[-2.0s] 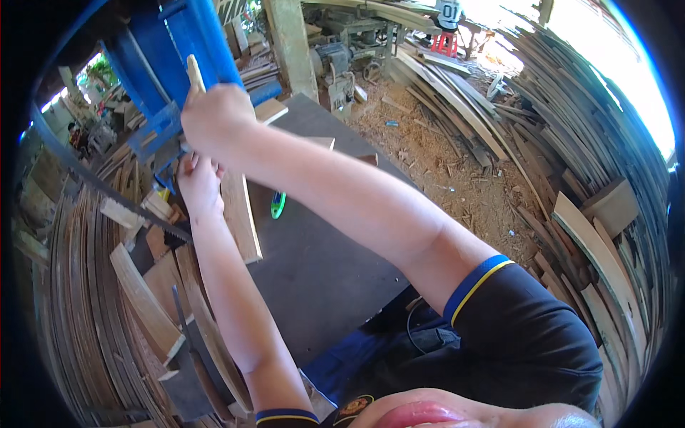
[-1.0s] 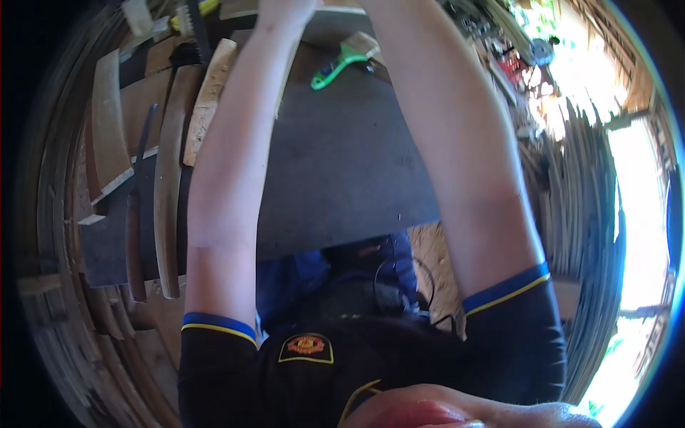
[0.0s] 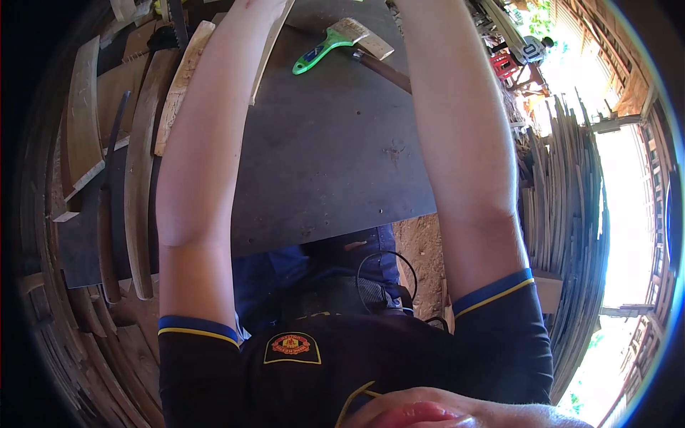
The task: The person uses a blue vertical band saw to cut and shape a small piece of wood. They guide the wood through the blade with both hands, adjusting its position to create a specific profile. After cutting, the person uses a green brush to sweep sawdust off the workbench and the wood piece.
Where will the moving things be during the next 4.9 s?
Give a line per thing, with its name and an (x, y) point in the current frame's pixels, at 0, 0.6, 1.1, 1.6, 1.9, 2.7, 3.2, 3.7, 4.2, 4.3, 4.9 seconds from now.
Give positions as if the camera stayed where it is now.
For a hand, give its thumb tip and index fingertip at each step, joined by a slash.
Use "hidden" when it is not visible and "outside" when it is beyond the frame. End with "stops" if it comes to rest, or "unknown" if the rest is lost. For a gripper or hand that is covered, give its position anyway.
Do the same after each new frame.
long thin wooden stick: hidden hidden outside outside (368, 1) (394, 134) (359, 139) stops
green paintbrush: (330, 43) (330, 43) (330, 43) (330, 43) (330, 43) (330, 43) (330, 43) (330, 43) (331, 41) (331, 39) (329, 17)
blade tool with dark brown handle: (359, 57) (359, 57) (359, 57) (359, 57) (359, 57) (359, 57) (359, 57) (359, 57) (356, 55) (360, 53) (394, 36)
left hand: outside outside outside outside outside outside (288, 49)/(266, 54) (297, 77)/(276, 70) (295, 74)/(281, 69) (292, 74)/(280, 66) (284, 54)/(267, 44)
right hand: outside outside outside outside (369, 71)/(386, 24) (415, 182)/(418, 149) (389, 190)/(387, 151) (396, 92)/(406, 69) (381, 96)/(391, 84) (384, 94)/(393, 82) (410, 85)/(421, 72)

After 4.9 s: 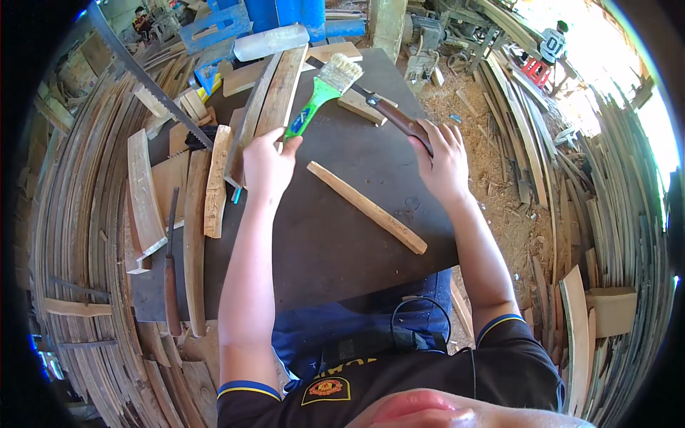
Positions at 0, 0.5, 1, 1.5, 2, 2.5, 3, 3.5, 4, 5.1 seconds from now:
green paintbrush: (320, 96) (292, 93) (285, 102) (240, 139) (274, 141) (275, 135) (271, 142) (335, 165) (339, 139) (453, 75)
blade tool with dark brown handle: (374, 101) (390, 94) (382, 98) (334, 156) (339, 168) (320, 229) stops
small rectangular wood block: (362, 107) (362, 107) (362, 107) (362, 107) (362, 107) (362, 107) (361, 109) (354, 173) (339, 182) (339, 182)
left hand: (296, 138)/(281, 131) (268, 120)/(264, 109) (257, 120)/(249, 112) (214, 115)/(206, 107) (262, 123)/(253, 110) (268, 123)/(260, 109) (254, 133)/(249, 118) (351, 187)/(348, 173) (395, 251)/(413, 246) (415, 334)/(422, 328)
right hand: (414, 140)/(421, 123) (419, 134)/(429, 118) (418, 136)/(426, 120) (391, 171)/(388, 153) (402, 197)/(390, 167) (371, 145)/(363, 116) (368, 120)/(369, 88) (348, 176)/(327, 130) (338, 150)/(336, 140) (427, 66)/(441, 68)

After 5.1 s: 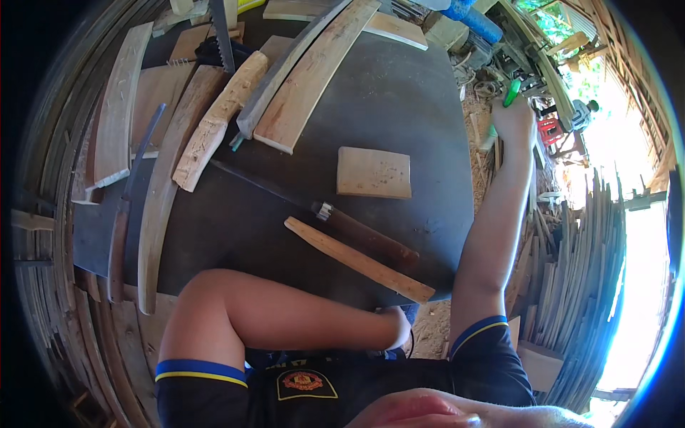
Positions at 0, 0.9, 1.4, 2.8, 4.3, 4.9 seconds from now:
green paintbrush: (503, 110) (405, 66) (489, 95) (398, 37) (379, 126) (355, 132)
left hand: (373, 342)/(380, 337) (368, 336)/(379, 329) (372, 336)/(376, 331) (391, 331)/(391, 329) (397, 343)/(401, 332) (392, 347)/(399, 335)
right hand: (490, 91)/(498, 99) (420, 64)/(421, 62) (484, 86)/(491, 88) (406, 33)/(411, 41) (386, 124)/(385, 114) (369, 119)/(377, 107)

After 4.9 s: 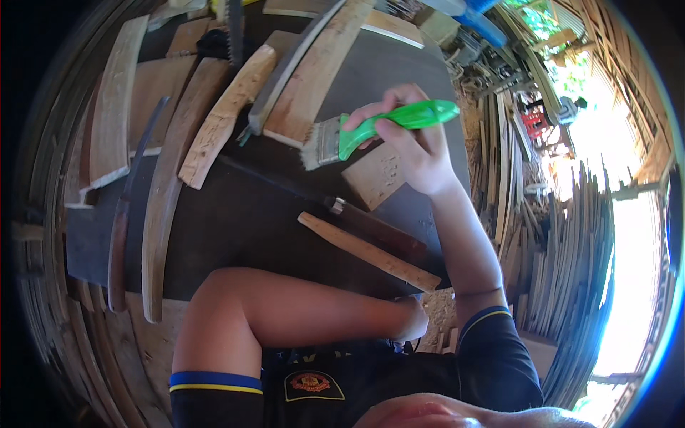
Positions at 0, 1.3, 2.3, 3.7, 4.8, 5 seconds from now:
green paintbrush: (370, 128) (501, 156) (473, 272) (519, 283) (502, 238) (480, 231)
small rectangular wood block: (376, 175) (376, 175) (413, 191) (322, 259) (331, 261) (333, 258)
left hand: (396, 341)/(402, 329) (426, 352)/(416, 339) (417, 221)/(428, 175) (375, 304)/(344, 241) (377, 296)/(353, 242) (374, 292)/(352, 242)
right hand: (384, 117)/(391, 105) (491, 150)/(487, 152) (486, 268)/(488, 266) (515, 272)/(504, 276) (496, 228)/(502, 219) (478, 230)/(488, 220)

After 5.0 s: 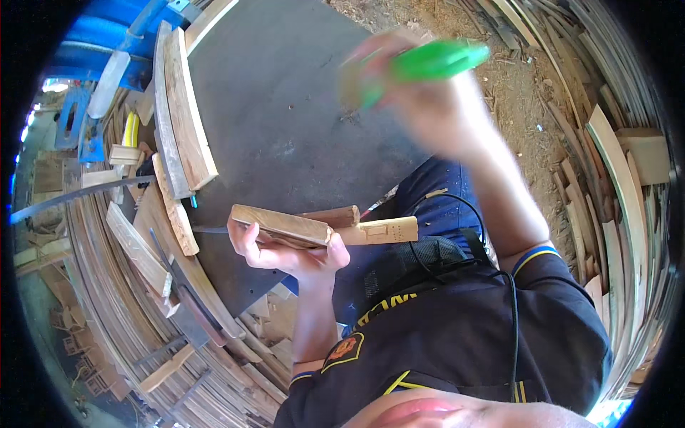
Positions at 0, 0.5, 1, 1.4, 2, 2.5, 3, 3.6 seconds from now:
long thin wooden stick: (353, 232) (353, 232) (353, 232) (353, 232) (353, 232) (345, 193) (338, 164) (345, 84)
green paintbrush: (401, 70) (444, 20) (341, 60) (335, 16) (244, 96) stops
blade tool with dark brown handle: (310, 217) (310, 217) (310, 217) (310, 217) (310, 217) (264, 236) (298, 165) (294, 74)
small rectangular wood block: (281, 227) (294, 228) (290, 225) (318, 209) (299, 238) (298, 215) (304, 196) (309, 194)
left hand: (331, 228)/(246, 224) (342, 230)/(254, 227) (343, 227)/(253, 222) (357, 220)/(272, 212) (351, 267)/(256, 247) (339, 255)/(249, 238) (334, 242)/(250, 222) (343, 224)/(261, 202)
right hand: (365, 84)/(368, 62) (421, 15)/(423, 12) (334, 69)/(333, 61) (341, 27)/(331, 0) (321, 217)/(288, 195) (346, 232)/(309, 223) (390, 155)/(345, 122) (385, 96)/(369, 46)

